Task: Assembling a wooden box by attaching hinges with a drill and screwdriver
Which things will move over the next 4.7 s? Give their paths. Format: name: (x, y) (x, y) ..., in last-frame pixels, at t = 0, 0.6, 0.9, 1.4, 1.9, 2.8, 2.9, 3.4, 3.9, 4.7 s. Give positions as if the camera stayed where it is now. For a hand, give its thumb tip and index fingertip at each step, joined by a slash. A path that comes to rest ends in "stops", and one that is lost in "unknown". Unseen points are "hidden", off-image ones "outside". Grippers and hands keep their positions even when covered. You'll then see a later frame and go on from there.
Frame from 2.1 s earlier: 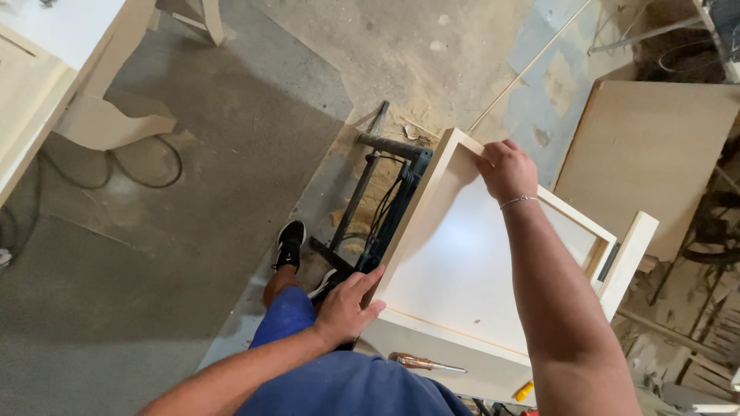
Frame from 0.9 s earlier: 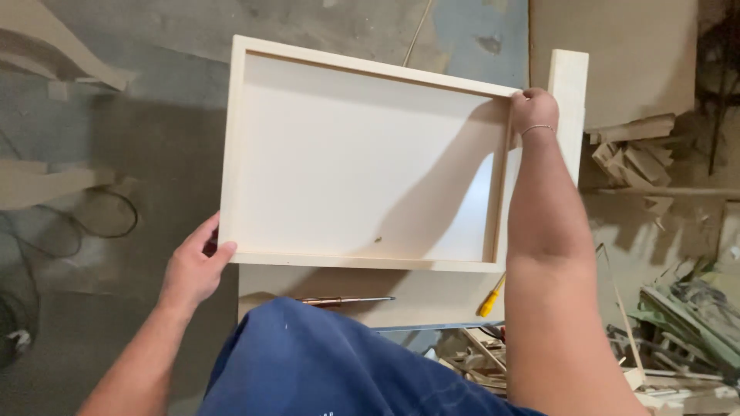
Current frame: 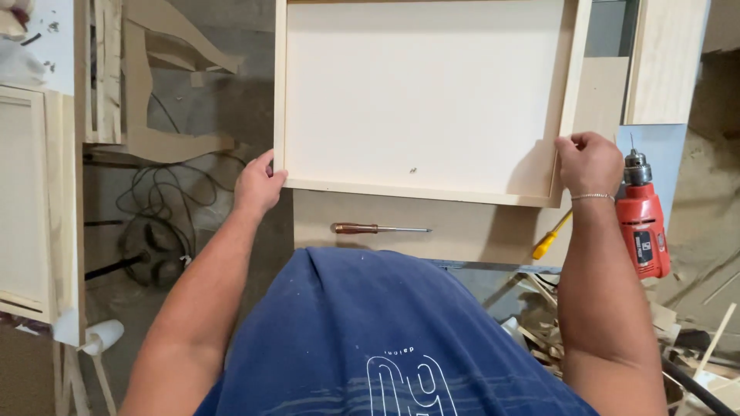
shallow wooden box with hinged frame lid: (425, 92) (416, 88) (418, 96) (422, 103) (416, 101) (411, 90) (411, 90) (420, 92) (417, 97) (407, 100)
left hand: (281, 173)/(280, 161) (284, 172)/(276, 159) (297, 188)/(285, 174) (290, 193)/(289, 176) (291, 193)/(291, 175) (289, 187)/(278, 160) (282, 175)/(273, 158) (285, 172)/(280, 172) (284, 175)/(279, 180) (284, 178)/(278, 178)
right hand: (562, 139)/(566, 143) (555, 180)/(563, 185) (557, 182)/(566, 188) (562, 181)/(566, 192) (558, 184)/(564, 190) stops

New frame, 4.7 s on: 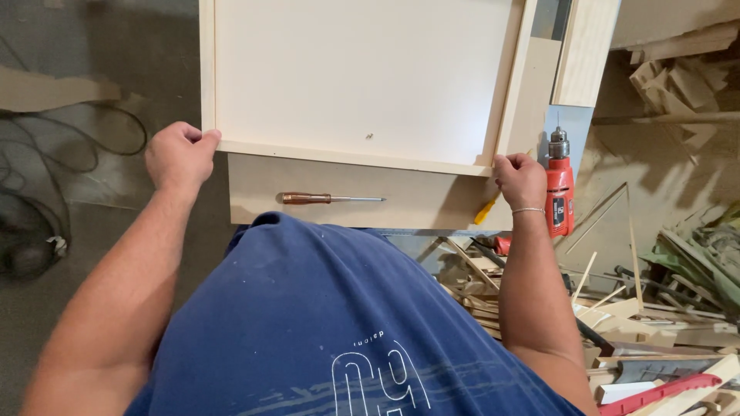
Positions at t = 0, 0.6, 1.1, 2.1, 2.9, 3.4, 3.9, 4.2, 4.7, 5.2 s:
shallow wooden box with hinged frame lid: (364, 58) (370, 58) (376, 59) (377, 47) (379, 59) (398, 60) (377, 66) (379, 63) (339, 38) (279, 27)
left hand: (214, 139)/(204, 139) (215, 138)/(206, 143) (214, 136)/(204, 152) (220, 137)/(207, 134) (217, 136)/(208, 109) unknown
right hand: (498, 160)/(500, 164) (500, 167)/(501, 169) (502, 164)/(499, 172) (501, 167)/(501, 168) (527, 52)/(528, 36) (522, 30)/(530, 11) (520, 30)/(527, 18) outside (217, 66)/(202, 32) outside

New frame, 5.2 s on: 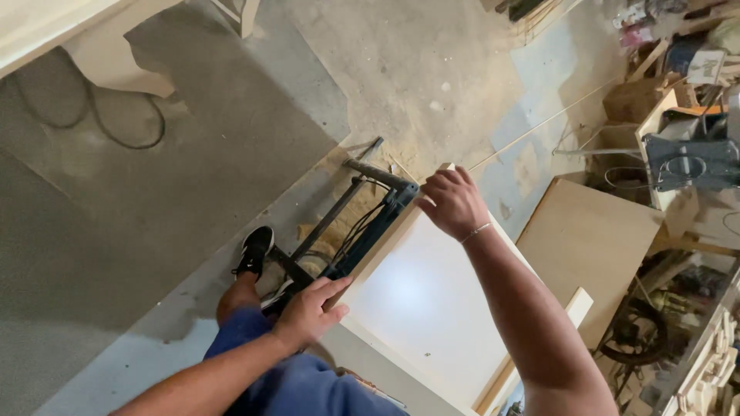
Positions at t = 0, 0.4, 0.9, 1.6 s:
shallow wooden box with hinged frame lid: (445, 295) (440, 298) (473, 296) (511, 377)
left hand: (345, 310)/(351, 281) (343, 312)/(342, 302) (332, 322)/(329, 305) (324, 333)/(332, 312)
right hand: (414, 201)/(421, 192) (482, 202)/(479, 215) (496, 210)/(496, 219) (562, 375)/(581, 367)

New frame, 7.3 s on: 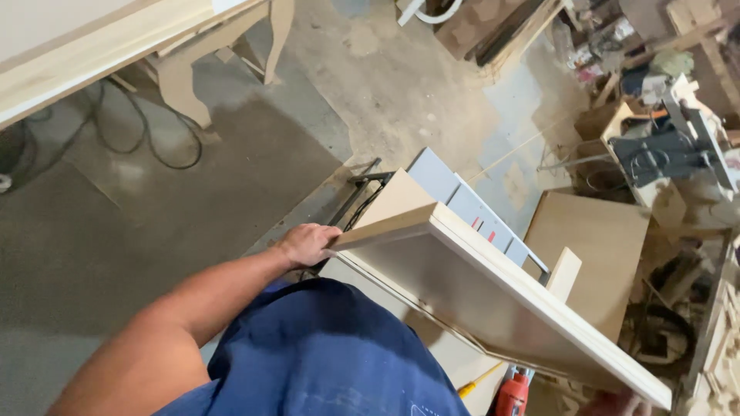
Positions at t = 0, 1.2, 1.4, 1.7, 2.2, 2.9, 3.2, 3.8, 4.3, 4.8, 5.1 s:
shallow wooden box with hinged frame lid: (486, 295) (457, 240) (455, 241) (454, 243) (461, 244) (461, 247) (455, 243) (443, 246) (448, 245) stops
left hand: (337, 256)/(337, 238) (353, 242)/(340, 236) (353, 240)/(341, 236) (355, 240)/(344, 237) (351, 240)/(344, 229) (356, 241)/(353, 220) (353, 239)/(348, 222) (352, 235)/(344, 222) (353, 239)/(346, 226) (351, 246)/(343, 231) (346, 248)/(341, 234)
right hand: (606, 399)/(626, 383) (518, 294)/(518, 294) (515, 293)/(514, 292) (515, 292)/(513, 295) (503, 287)/(517, 287) (375, 275)/(381, 271) (371, 267)/(377, 268) (368, 258)/(377, 260) (371, 263)/(379, 261) (375, 267)/(382, 272) (374, 270)/(378, 272)

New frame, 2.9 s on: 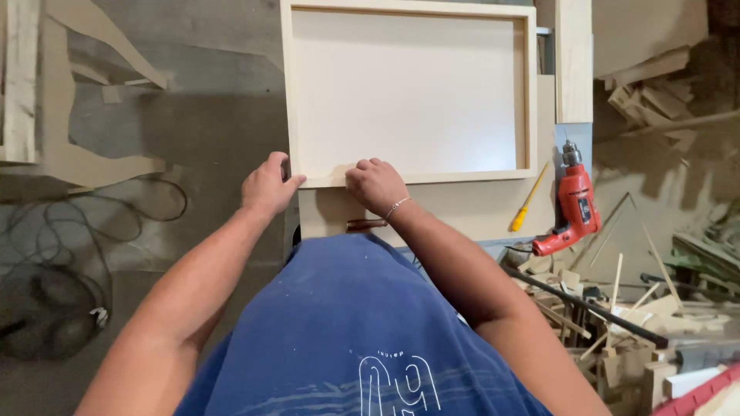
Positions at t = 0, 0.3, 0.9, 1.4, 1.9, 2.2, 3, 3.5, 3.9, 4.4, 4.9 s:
shallow wooden box with hinged frame lid: (409, 95) (400, 95) (392, 107) (392, 103) (397, 99) (391, 103) (400, 100) (433, 63) (428, 61) (440, 61) (422, 67)
pale rectangular wooden block: (575, 58) (575, 58) (575, 58) (575, 58) (575, 58) (575, 58) (575, 58) (575, 58) (594, 34) (604, 34) (613, 231)
left hand: (302, 179)/(287, 160) (299, 178)/(286, 166) (297, 175)/(282, 170) (297, 180)/(282, 174) (302, 186)/(285, 179) (301, 192)/(286, 183) (299, 188)/(291, 181) (322, 156)/(315, 158) (313, 159)/(306, 157) (320, 159)/(313, 156) (321, 160)/(319, 156)
right hand: (351, 189)/(354, 181) (344, 185)/(351, 180) (337, 177)/(347, 172) (341, 181)/(348, 173) (342, 184)/(351, 184) (341, 189)/(345, 188) (508, 180)/(509, 185) (552, 148)/(543, 146) (559, 97)/(589, 100) (608, 88)/(613, 98) (535, 242)/(545, 243)

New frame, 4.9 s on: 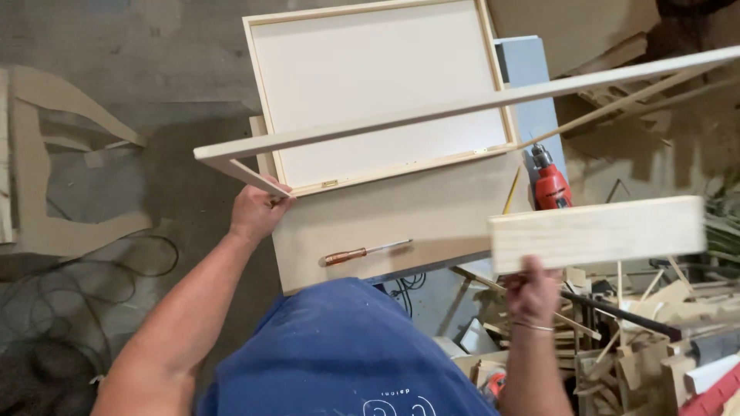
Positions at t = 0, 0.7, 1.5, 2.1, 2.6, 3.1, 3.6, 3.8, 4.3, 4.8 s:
shallow wooden box with hinged frame lid: (379, 95) (371, 101) (371, 106) (366, 122) (377, 129) (383, 127) (381, 135) stops
pale rectangular wooden block: (597, 233) (356, 205) (349, 209) (349, 209) (349, 209) (349, 209) (349, 209) (349, 209) (357, 205) (357, 206)
screwdriver with amber-brown handle: (365, 251) (365, 251) (385, 275) (568, 381) (495, 266) (405, 141) (394, 143) stops
left hand: (292, 199)/(290, 196) (285, 199)/(283, 190) (282, 205)/(286, 200) (282, 206)/(291, 195) (280, 211)/(289, 201) (278, 215)/(290, 196) (308, 231)/(293, 194) (314, 246)/(299, 195) (311, 241)/(309, 194) (310, 241)/(310, 197)
right hand: (523, 253)/(534, 252) (309, 230)/(321, 227) (376, 283)/(383, 275) (556, 376)/(562, 371) (472, 276)/(483, 248) (365, 159)/(361, 146) (361, 153)/(355, 136) (358, 174)/(354, 156) (356, 228)/(355, 205) (348, 228)/(349, 190)

